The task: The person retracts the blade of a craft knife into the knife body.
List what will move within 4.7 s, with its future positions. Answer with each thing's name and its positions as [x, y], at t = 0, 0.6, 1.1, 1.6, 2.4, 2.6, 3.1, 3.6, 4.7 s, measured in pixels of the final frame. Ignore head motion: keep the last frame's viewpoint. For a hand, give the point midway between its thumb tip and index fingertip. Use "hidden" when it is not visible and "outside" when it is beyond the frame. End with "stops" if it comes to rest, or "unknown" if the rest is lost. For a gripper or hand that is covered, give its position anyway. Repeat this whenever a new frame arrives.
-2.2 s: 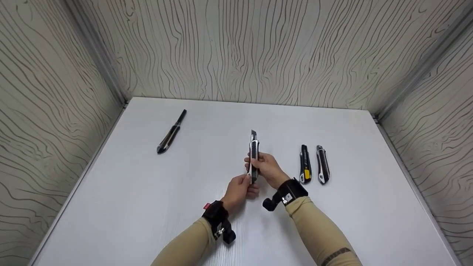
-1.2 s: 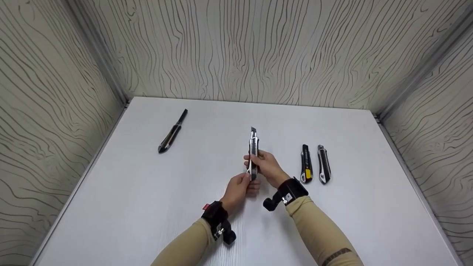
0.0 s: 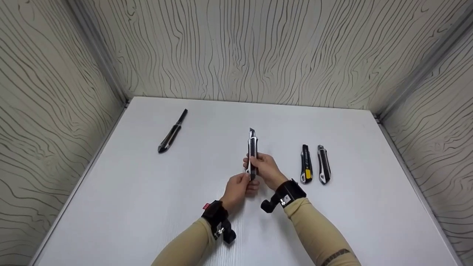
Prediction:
silver and black craft knife: [252, 156] [253, 156] [252, 156] [250, 155] [251, 154] [251, 154] [252, 155] [258, 158] [286, 162]
left hand: [258, 183] [258, 183] [258, 183] [257, 182] [257, 181] [258, 180] [258, 181] [265, 185] [290, 190]
right hand: [254, 163] [254, 164] [254, 164] [253, 165] [254, 164] [254, 163] [255, 167] [261, 169] [290, 173]

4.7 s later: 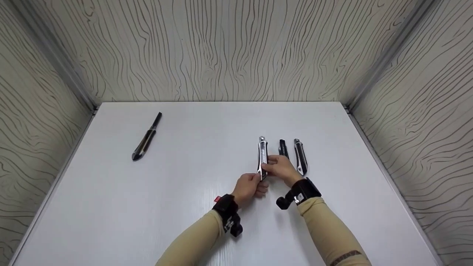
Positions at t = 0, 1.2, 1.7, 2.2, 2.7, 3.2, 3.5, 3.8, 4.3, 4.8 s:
left hand: [269, 185] [253, 184] [248, 182] [225, 170] [173, 153] [146, 159] [150, 160] [148, 160] [148, 162] [153, 162]
right hand: [269, 168] [269, 169] [271, 164] [248, 163] [230, 166] [224, 166] [225, 166] stops

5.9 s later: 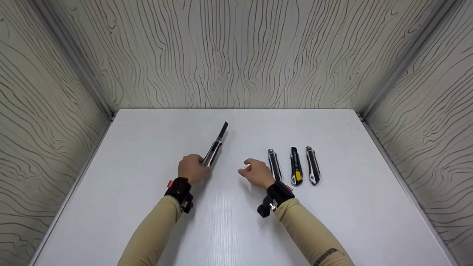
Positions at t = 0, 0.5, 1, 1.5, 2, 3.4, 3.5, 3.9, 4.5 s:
silver and black craft knife: [213, 151] [235, 158] [242, 166] [243, 168] [245, 171] [246, 175] stops
left hand: [213, 174] [234, 180] [243, 186] [246, 190] [247, 189] [253, 196] stops

